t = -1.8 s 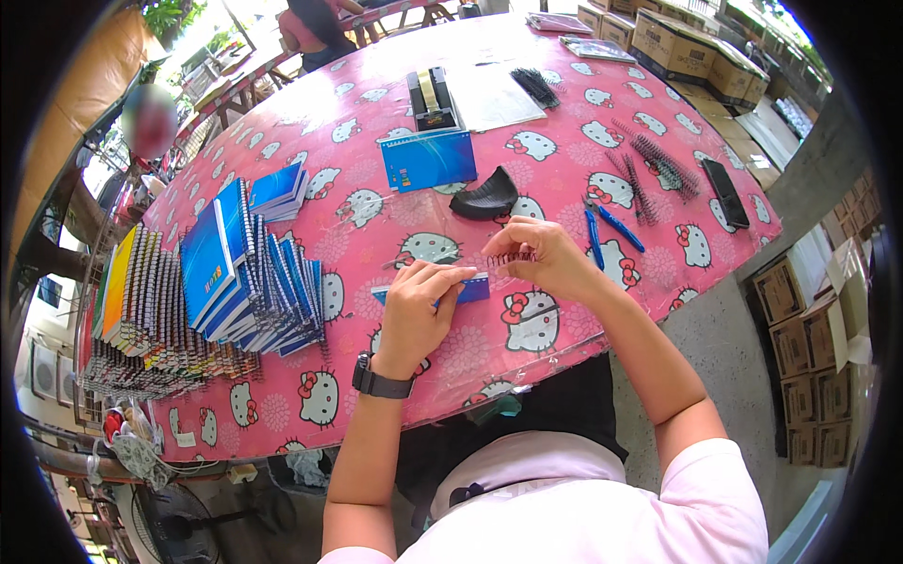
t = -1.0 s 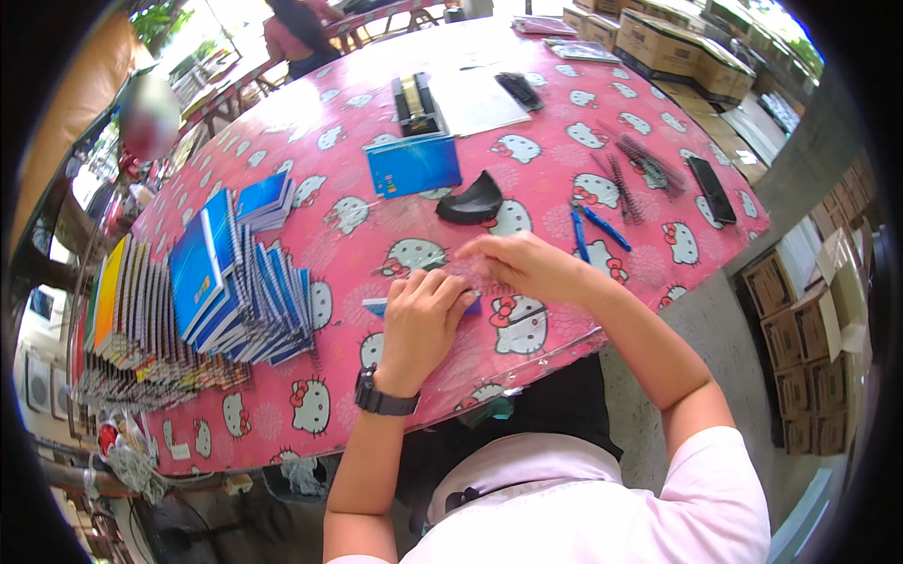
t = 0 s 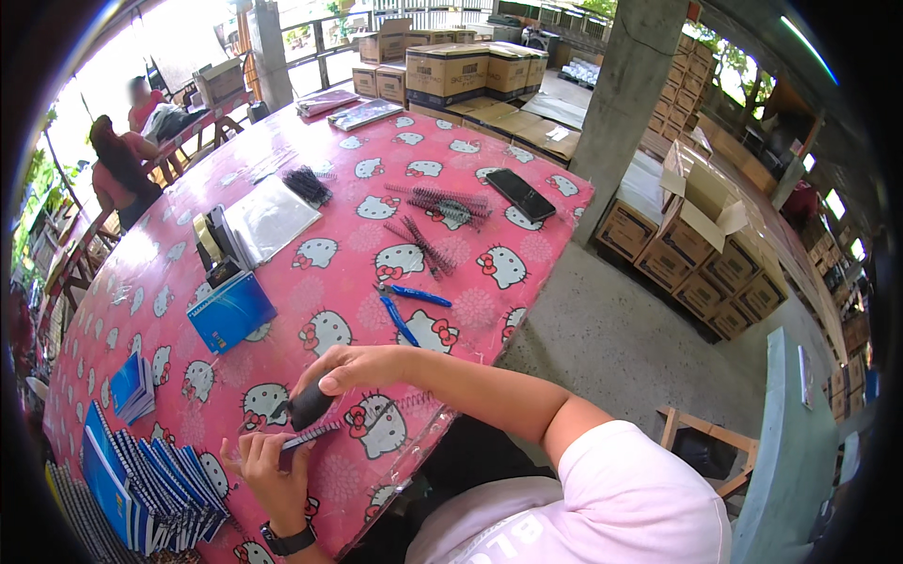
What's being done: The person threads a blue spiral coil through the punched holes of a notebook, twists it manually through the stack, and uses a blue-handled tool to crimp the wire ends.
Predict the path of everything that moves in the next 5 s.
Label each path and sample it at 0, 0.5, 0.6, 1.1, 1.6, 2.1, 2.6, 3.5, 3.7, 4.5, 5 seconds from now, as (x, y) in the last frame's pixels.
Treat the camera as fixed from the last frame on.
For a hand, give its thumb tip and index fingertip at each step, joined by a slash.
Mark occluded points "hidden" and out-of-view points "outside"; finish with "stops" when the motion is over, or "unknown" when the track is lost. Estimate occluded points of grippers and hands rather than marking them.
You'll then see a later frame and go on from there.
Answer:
black curved rubber pad: (310, 405) (297, 435) (297, 406) (283, 412) (257, 434) (244, 387) stops
blue notebook: (299, 441) (285, 445) (296, 442) (295, 438) (310, 429) (307, 438) (290, 461) outside (133, 556) (161, 540) (152, 539)
dark spiral coil: (378, 409) (355, 418) (328, 429) (316, 429) (308, 420) (274, 419) (261, 441) (137, 556) (125, 534) (156, 514) (146, 512)
left hand: (307, 446)/(286, 444) (311, 446)/(260, 416) (304, 445)/(247, 415) (287, 443)/(255, 431) (299, 433)/(267, 424) (278, 426)/(263, 419) (258, 451)/(252, 441) unknown
right hand: (312, 407)/(307, 409) (304, 427)/(300, 419) (300, 420)/(299, 412) (286, 415)/(289, 406) (275, 408)/(277, 403) (279, 438)/(260, 409) (265, 458)/(251, 429) (261, 355)/(248, 333) (230, 383)/(222, 375) (125, 460)/(122, 455) (122, 444)/(122, 435)

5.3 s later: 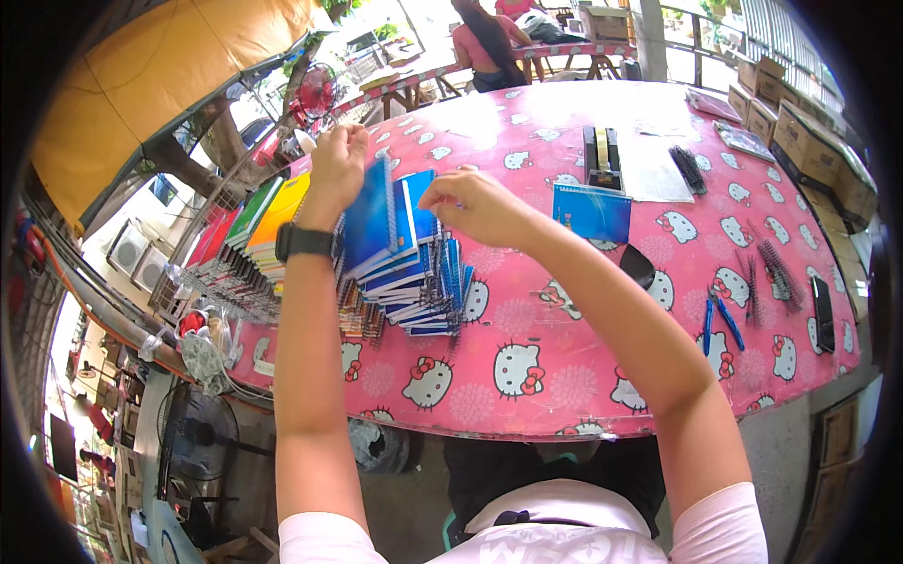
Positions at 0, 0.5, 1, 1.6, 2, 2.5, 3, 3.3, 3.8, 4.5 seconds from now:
blue notebook: (367, 219) (389, 219) (382, 209) (385, 215) (380, 214) (381, 222) (386, 221) (383, 218) (383, 214) (376, 206)
dark spiral coil: (389, 204) (411, 218) (387, 205) (400, 215) (390, 210) (399, 216) (411, 221) (406, 217) (398, 213) (380, 203)
left hand: (362, 138)/(360, 144) (410, 280)/(393, 216) (383, 232)/(374, 211) (385, 246)/(379, 222) (378, 233)/(374, 221) (390, 243)/(380, 222) (399, 254)/(385, 224) (392, 249)/(383, 225) (386, 240)/(380, 222) (368, 228)/(360, 221)
right hand: (435, 211)/(427, 206) (445, 229)/(410, 193) (454, 225)/(421, 184) (443, 236)/(404, 192) (441, 235)/(405, 189) (434, 234)/(400, 185) (440, 232)/(412, 189) (442, 233)/(415, 189) (442, 233)/(414, 188) (419, 239)/(405, 193)

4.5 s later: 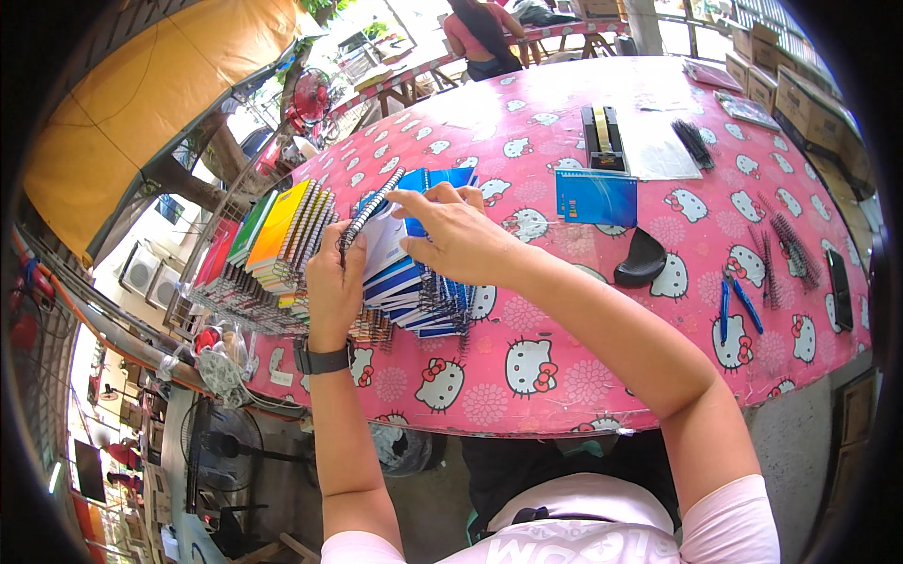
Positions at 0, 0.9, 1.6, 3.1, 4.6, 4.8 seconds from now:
blue notebook: (368, 211) (387, 225) stops
blue notebook: (595, 197) (595, 197) (575, 194) (594, 353) (544, 366) (541, 366)
dark spiral coil: (371, 209) (413, 215) hidden hidden hidden hidden
dark spiral coil: hidden hidden hidden (645, 335) (653, 403) (667, 396)
left hand: (360, 236)/(353, 229) (399, 268)/(378, 234) (629, 199)/(635, 178) (603, 356)/(614, 333) (625, 389)/(619, 377) (623, 391)/(618, 375)
right hand: (413, 243)/(394, 196) (484, 317)/(458, 291) (654, 239)/(650, 230) (648, 346)/(640, 325) (640, 291)/(641, 243) (633, 283)/(633, 242)

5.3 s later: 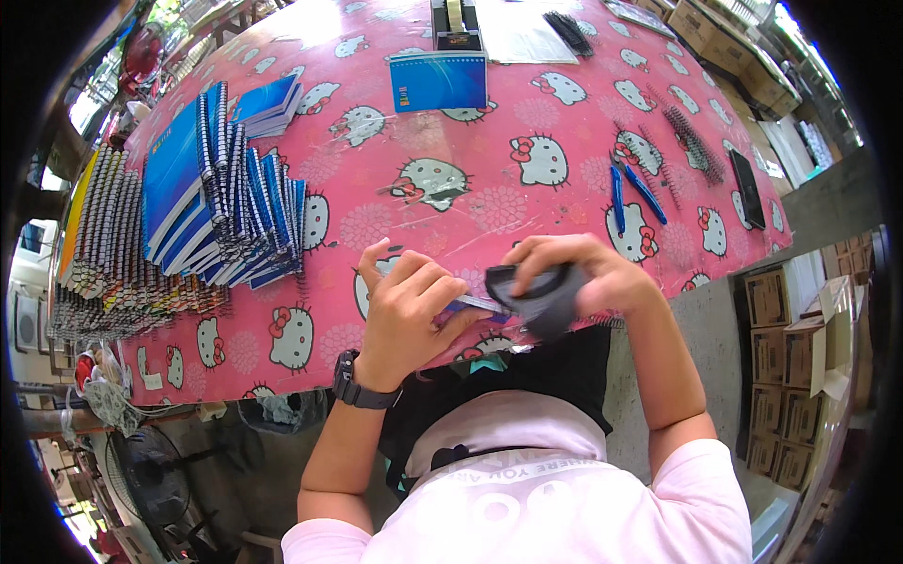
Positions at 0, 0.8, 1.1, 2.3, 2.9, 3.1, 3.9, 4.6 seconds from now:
black curved rubber pad: (540, 295) (501, 253) (493, 261) (512, 185) stops
blue notebook: (463, 306) (434, 292) (449, 302) (465, 297) (345, 252) (145, 146) (174, 161) (174, 161)
dark spiral coil: (551, 313) (526, 325) (523, 312) (450, 251) (339, 217) (91, 160) hidden hidden
left hand: (479, 314)/(461, 293) (451, 303)/(397, 244) (448, 307)/(405, 279) (437, 262)/(427, 252) (236, 247)/(213, 236) (93, 235)/(83, 236) (447, 84)/(443, 66) (413, 67)/(411, 57)
right hand: (568, 301)/(524, 277) (503, 287)/(500, 252) (495, 283)/(491, 251) (447, 274)/(447, 243) (459, 222)/(449, 160) (507, 141)/(507, 111) (519, 139)/(526, 114) (547, 119)/(546, 118)

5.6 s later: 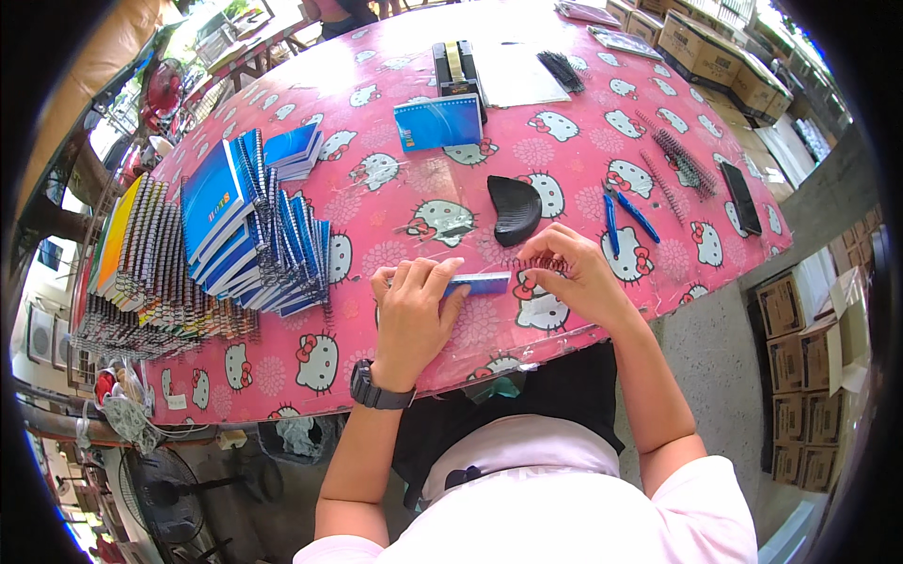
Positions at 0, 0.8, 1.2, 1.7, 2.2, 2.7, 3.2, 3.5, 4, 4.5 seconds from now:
black curved rubber pad: (514, 209) (514, 209) (514, 209) (505, 218) (510, 222) (514, 264) (499, 251) (498, 241) (485, 228) (503, 209)
blue notebook: (466, 285) (479, 283) (411, 279) (418, 271) (482, 291) (472, 290) (470, 282) (461, 274) (476, 274) (483, 270)
dark spiral coil: (543, 264) (533, 280) (529, 284) (543, 292) (535, 289) (518, 298) (518, 286) (471, 264) (478, 260) (484, 251)
left hand: (463, 289)/(457, 264) (497, 283)/(489, 260) (509, 294)/(503, 275) (510, 296)/(503, 275) (496, 292)/(479, 277) (487, 303)/(467, 282) (481, 287)/(446, 235) (456, 280)/(426, 241) (464, 271)/(434, 244) (466, 263)/(442, 244)
right hand: (533, 273)/(526, 255) (524, 279)/(529, 272) (521, 299)/(530, 292) (515, 255)/(494, 199) (508, 240)/(516, 210) (534, 264)/(518, 263) (516, 247)/(504, 244) (510, 249)/(497, 239) (507, 214)/(483, 225) (503, 213)/(518, 166)

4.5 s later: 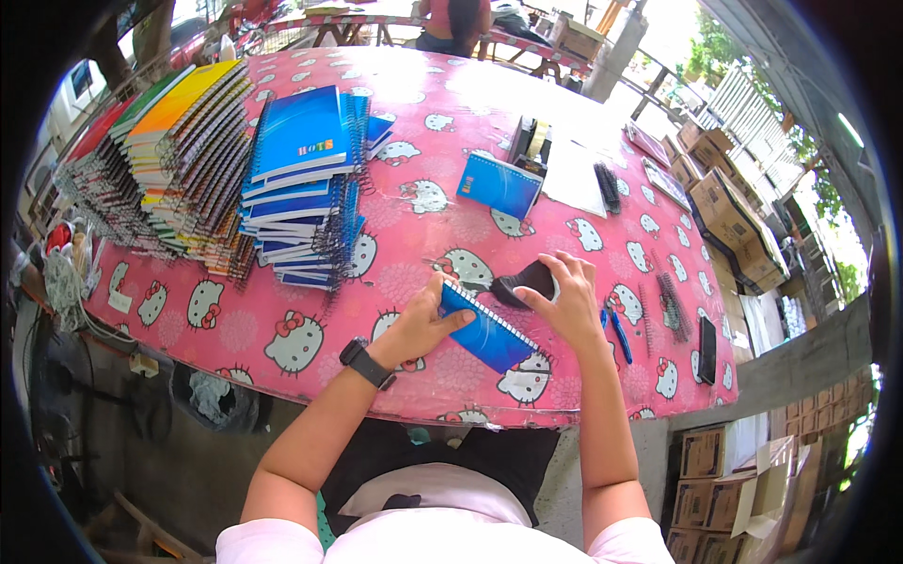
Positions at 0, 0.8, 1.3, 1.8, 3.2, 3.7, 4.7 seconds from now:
black curved rubber pad: (523, 286) (544, 282) (544, 282) (505, 291) (525, 286) stops
blue notebook: (484, 329) (469, 344) (456, 301) (293, 132) stops
blue notebook: (499, 185) (499, 185) (499, 185) (499, 185) (460, 333) stops
dark spiral coil: (491, 313) (475, 315) (489, 287) hidden hidden hidden hidden
dark spiral coil: (645, 319) (645, 319) (645, 319) (645, 319) hidden (525, 340) (521, 338)
left hand: (472, 317)/(457, 291) (470, 323)/(461, 308) (448, 281)/(435, 267) (297, 62)/(297, 52) (429, 334)/(465, 309) (444, 333)/(463, 318) (472, 338)/(478, 323)
right hand: (520, 288)/(548, 256) (476, 324)/(490, 306) (488, 297)/(490, 256) (501, 277)/(515, 251) (498, 303)/(501, 276) (504, 342)/(502, 327) (508, 341)/(505, 329)

